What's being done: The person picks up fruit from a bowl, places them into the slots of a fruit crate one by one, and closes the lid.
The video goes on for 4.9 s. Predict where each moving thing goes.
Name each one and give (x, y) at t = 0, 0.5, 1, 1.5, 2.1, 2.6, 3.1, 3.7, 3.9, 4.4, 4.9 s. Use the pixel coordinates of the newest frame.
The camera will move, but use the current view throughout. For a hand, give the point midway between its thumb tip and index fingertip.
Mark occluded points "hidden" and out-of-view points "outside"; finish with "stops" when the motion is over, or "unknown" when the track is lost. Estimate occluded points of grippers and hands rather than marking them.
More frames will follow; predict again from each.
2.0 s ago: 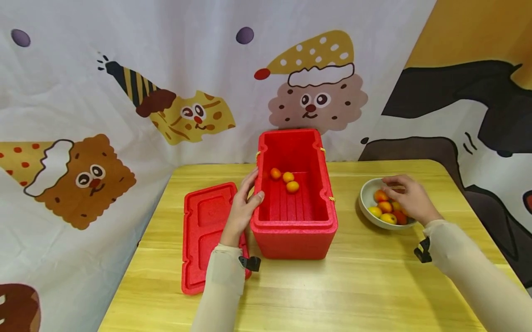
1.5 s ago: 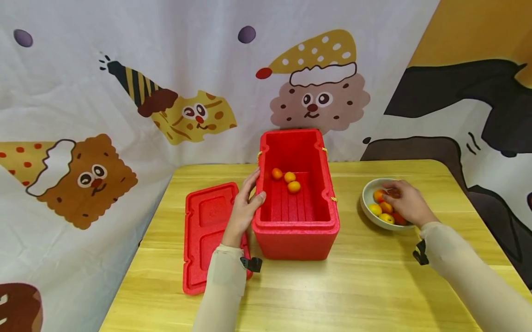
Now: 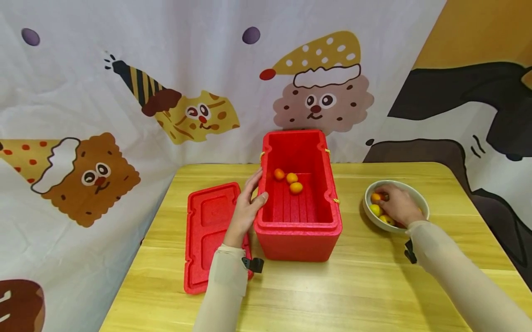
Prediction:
orange-yellow apricot: hidden hidden (385, 189) (389, 182) (392, 170) (387, 158) (382, 149) (360, 140) (349, 139) (321, 142) (312, 145)
right hand: (379, 197) (381, 196) (386, 189) (392, 180) (397, 167) (392, 156) (386, 145) (364, 137) (352, 136) (324, 140) (314, 144)

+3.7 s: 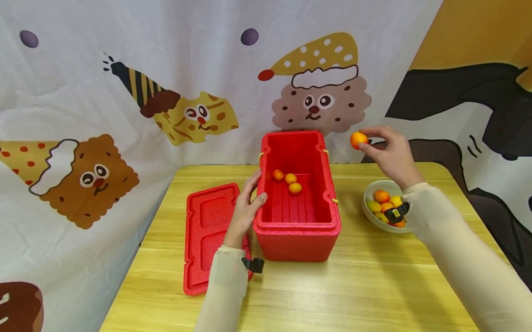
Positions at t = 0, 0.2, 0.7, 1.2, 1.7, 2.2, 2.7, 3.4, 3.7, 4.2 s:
orange-yellow apricot: (358, 140) (347, 139) (320, 142) (310, 145) (307, 146) (302, 144) (299, 143) (305, 176) stops
right hand: (362, 137) (350, 136) (322, 141) (312, 144) (308, 146) (303, 145) (300, 144) (307, 144) (312, 141) (338, 142)

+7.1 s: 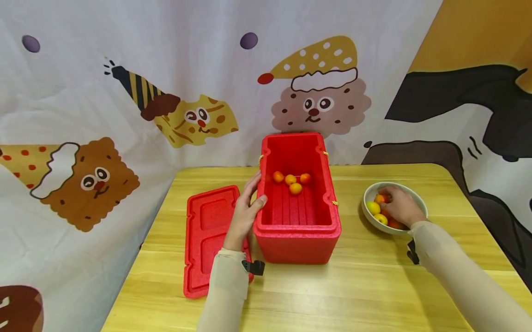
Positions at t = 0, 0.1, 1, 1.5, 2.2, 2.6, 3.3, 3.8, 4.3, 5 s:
red-orange apricot: (381, 198) (381, 198) (383, 192) (382, 181) (372, 166) (367, 159) (342, 144) (322, 142) (307, 148) (292, 149)
right hand: (381, 199) (381, 199) (383, 192) (383, 180) (374, 166) (367, 158) (343, 142) (323, 142) (310, 147) (295, 150)

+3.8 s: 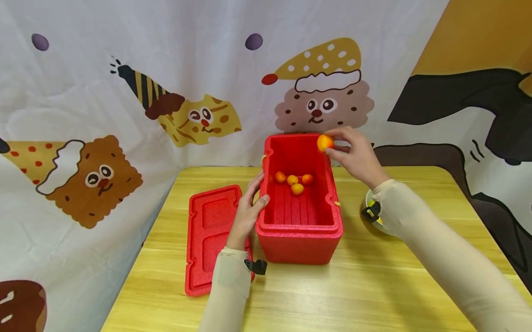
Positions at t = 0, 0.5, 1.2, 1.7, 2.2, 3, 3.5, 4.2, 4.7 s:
red-orange apricot: (325, 143) (310, 148) (295, 149) (292, 151) (280, 213) stops
right hand: (326, 143) (313, 148) (298, 151) (294, 152) (294, 154) (330, 145) (356, 148) (375, 165) (382, 180)

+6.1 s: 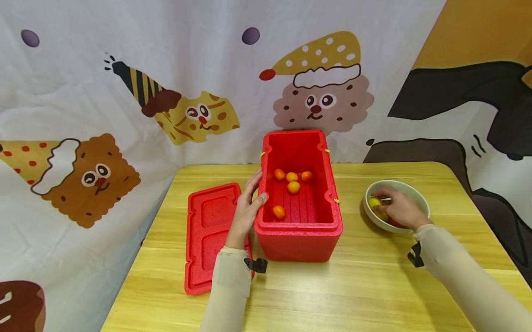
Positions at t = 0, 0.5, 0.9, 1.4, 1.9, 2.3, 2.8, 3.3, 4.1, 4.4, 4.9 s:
yellow apricot: (374, 203) (374, 203) (374, 202) (374, 202) (377, 196) (376, 186) (376, 178) (374, 166) (368, 154) (361, 145) (345, 139)
right hand: (375, 202) (375, 203) (374, 202) (374, 203) (377, 195) (376, 183) (376, 174) (375, 164) (370, 150) (363, 143) (348, 135)

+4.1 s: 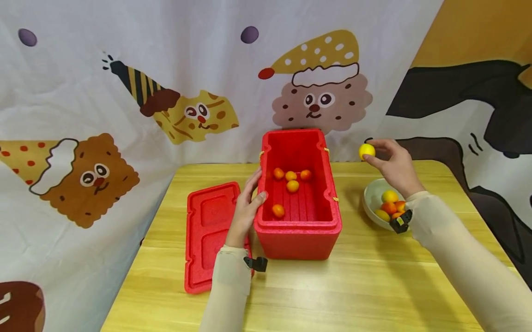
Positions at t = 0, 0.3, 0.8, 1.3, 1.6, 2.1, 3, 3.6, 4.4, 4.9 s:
yellow apricot: (367, 152) (360, 144) (344, 137) (335, 135) (325, 134) (310, 136) (296, 145) (281, 185) stops
right hand: (368, 148) (362, 141) (347, 134) (337, 132) (328, 132) (311, 134) (295, 146) (298, 149) (320, 140) (337, 140)

